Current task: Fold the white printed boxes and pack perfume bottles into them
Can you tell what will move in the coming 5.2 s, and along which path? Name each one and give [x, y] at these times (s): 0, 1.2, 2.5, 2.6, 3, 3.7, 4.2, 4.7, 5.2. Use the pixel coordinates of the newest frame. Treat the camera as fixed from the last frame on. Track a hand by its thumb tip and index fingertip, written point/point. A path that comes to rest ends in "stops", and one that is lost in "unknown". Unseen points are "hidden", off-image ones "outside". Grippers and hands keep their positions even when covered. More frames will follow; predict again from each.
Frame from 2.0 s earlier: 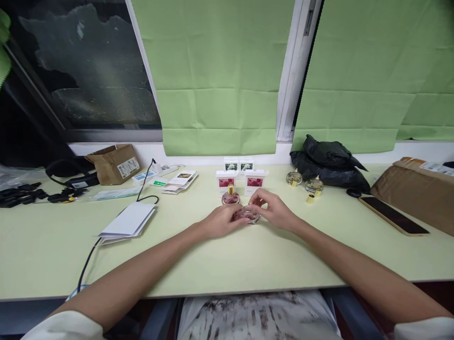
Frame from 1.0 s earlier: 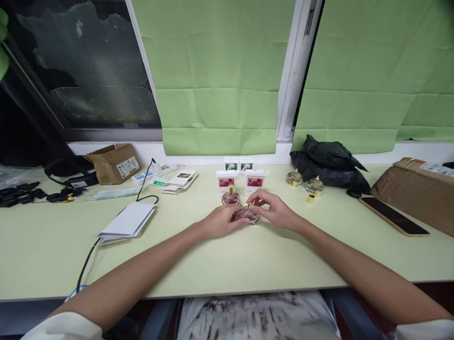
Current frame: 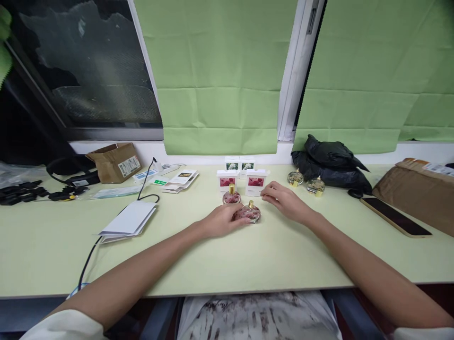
round pink perfume bottle: [251, 214] [251, 215] [250, 214] [252, 212] [260, 200] stops
gold perfume cap: hidden [252, 203] [251, 203] [252, 201] [262, 191] stops
white box with red flower print: [227, 182] [227, 182] [227, 182] [227, 182] [227, 182] [227, 183] [231, 187] stops
left hand: [251, 219]/[240, 219] [251, 220]/[240, 220] [216, 182]/[211, 184] [215, 181]/[210, 182] [223, 187]/[214, 177] [226, 188]/[215, 173] [230, 193]/[229, 187] stops
right hand: [265, 197]/[261, 198] [261, 205]/[248, 200] [249, 215]/[261, 213] [251, 213]/[262, 211] [259, 200]/[264, 199] [252, 210]/[244, 199] [247, 218]/[235, 208] stops

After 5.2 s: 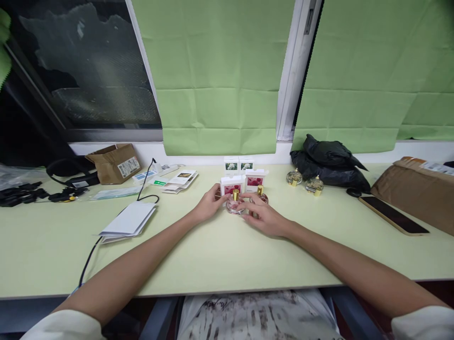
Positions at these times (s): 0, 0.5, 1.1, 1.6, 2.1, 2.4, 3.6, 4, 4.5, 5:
round pink perfume bottle: [236, 206] [239, 211] [240, 213] [244, 212] [253, 188] [249, 189] [245, 194] [244, 195] [250, 198] [248, 198]
white box with red flower print: [233, 189] [232, 191] [233, 190] [230, 189] [243, 197] [246, 202] [245, 209] [244, 209] [248, 214] [249, 215]
left hand: [230, 194]/[229, 189] [230, 194]/[227, 188] [222, 194]/[229, 183] [225, 193]/[224, 179] [230, 202]/[240, 196] [235, 205]/[237, 188] [247, 211]/[248, 202] [248, 211]/[249, 204] [251, 218]/[253, 208] [252, 218]/[253, 210]
right hand: [245, 216]/[235, 211] [247, 217]/[248, 216] [244, 214]/[243, 205] [247, 211]/[251, 207] [264, 190]/[264, 182] [260, 192]/[258, 181] [258, 194]/[253, 181] [259, 191]/[249, 180] [258, 190]/[251, 183] [255, 193]/[248, 186]

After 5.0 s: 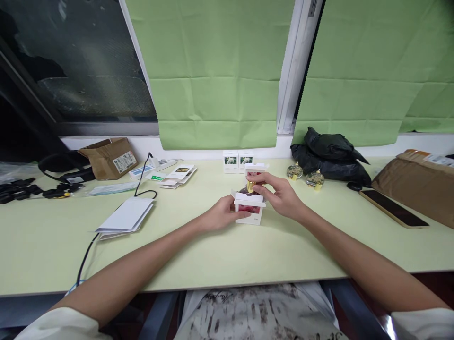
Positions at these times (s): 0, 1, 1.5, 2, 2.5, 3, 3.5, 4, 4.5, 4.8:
white box with red flower print: [249, 210] [248, 210] [248, 211] [248, 210] [248, 210] [245, 206] [246, 202] stops
left hand: [252, 214]/[253, 205] [252, 214]/[253, 203] [252, 213]/[252, 204] [252, 214]/[250, 206] [251, 213]/[249, 205] [249, 210]/[248, 201] [238, 204]/[241, 197] [241, 205]/[242, 196] [245, 206]/[243, 198] [240, 202]/[233, 186]
right hand: [256, 187]/[248, 181] [254, 201]/[247, 187] [253, 205]/[246, 192] [254, 201]/[248, 201] [252, 201]/[247, 201] [258, 194]/[251, 187] [256, 199]/[253, 197] [258, 196]/[253, 192] [257, 195]/[249, 191] [257, 194]/[248, 190]

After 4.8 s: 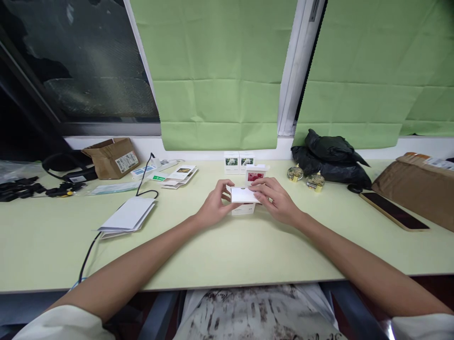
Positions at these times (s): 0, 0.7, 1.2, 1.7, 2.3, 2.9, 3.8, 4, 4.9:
right hand: [257, 195]/[249, 191] [258, 194]/[249, 190] [258, 194]/[249, 190] [257, 195]/[248, 190] [258, 195]/[249, 189] [258, 193]/[252, 181] [262, 192]/[257, 183] [260, 194]/[257, 183] [260, 193]/[251, 186]

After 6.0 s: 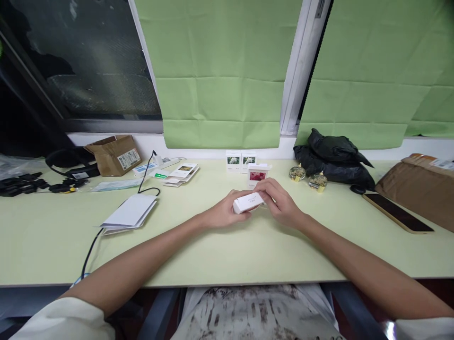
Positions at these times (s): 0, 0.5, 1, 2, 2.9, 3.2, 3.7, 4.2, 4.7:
left hand: [249, 217]/[257, 196] [254, 230]/[252, 198] [255, 233]/[253, 199] [254, 231]/[253, 198] [253, 239]/[253, 200] [255, 240]/[254, 201] [254, 221]/[254, 194] [244, 199]/[240, 190] [241, 196]/[237, 189]
right hand: [263, 194]/[254, 195] [255, 205]/[248, 202] [253, 204]/[251, 206] [255, 199]/[254, 199] [253, 202]/[257, 196] [252, 204]/[258, 197] [253, 197]/[254, 194] [253, 200]/[247, 189] [253, 198]/[246, 187]

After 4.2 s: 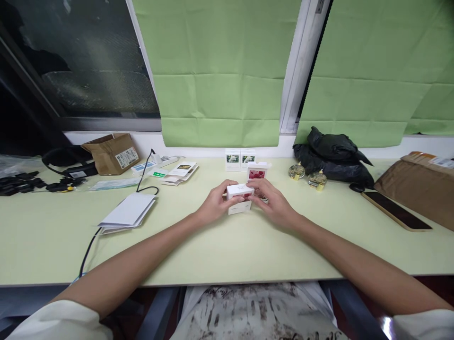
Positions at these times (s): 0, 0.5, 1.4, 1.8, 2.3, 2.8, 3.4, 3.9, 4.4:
white box with red flower print: [240, 199] [241, 198] [241, 192] [224, 173] stops
white box with red flower print: [257, 174] [257, 174] [257, 174] [257, 174] [257, 174] [257, 174] [253, 176] [246, 178] [244, 184]
left hand: [243, 197]/[239, 189] [240, 195]/[236, 188] [236, 197]/[234, 186] [222, 177]/[217, 172] [221, 178]/[218, 173] [226, 177]/[225, 170] [239, 192]/[236, 173] [239, 190]/[233, 169] [238, 188]/[232, 168]
right hand: [253, 198]/[246, 188] [252, 197]/[245, 185] [258, 190]/[255, 175] [277, 174]/[277, 166] [275, 174]/[272, 180] [259, 186]/[268, 181] [268, 176]/[263, 172] [253, 195]/[257, 174] [254, 196]/[253, 183]

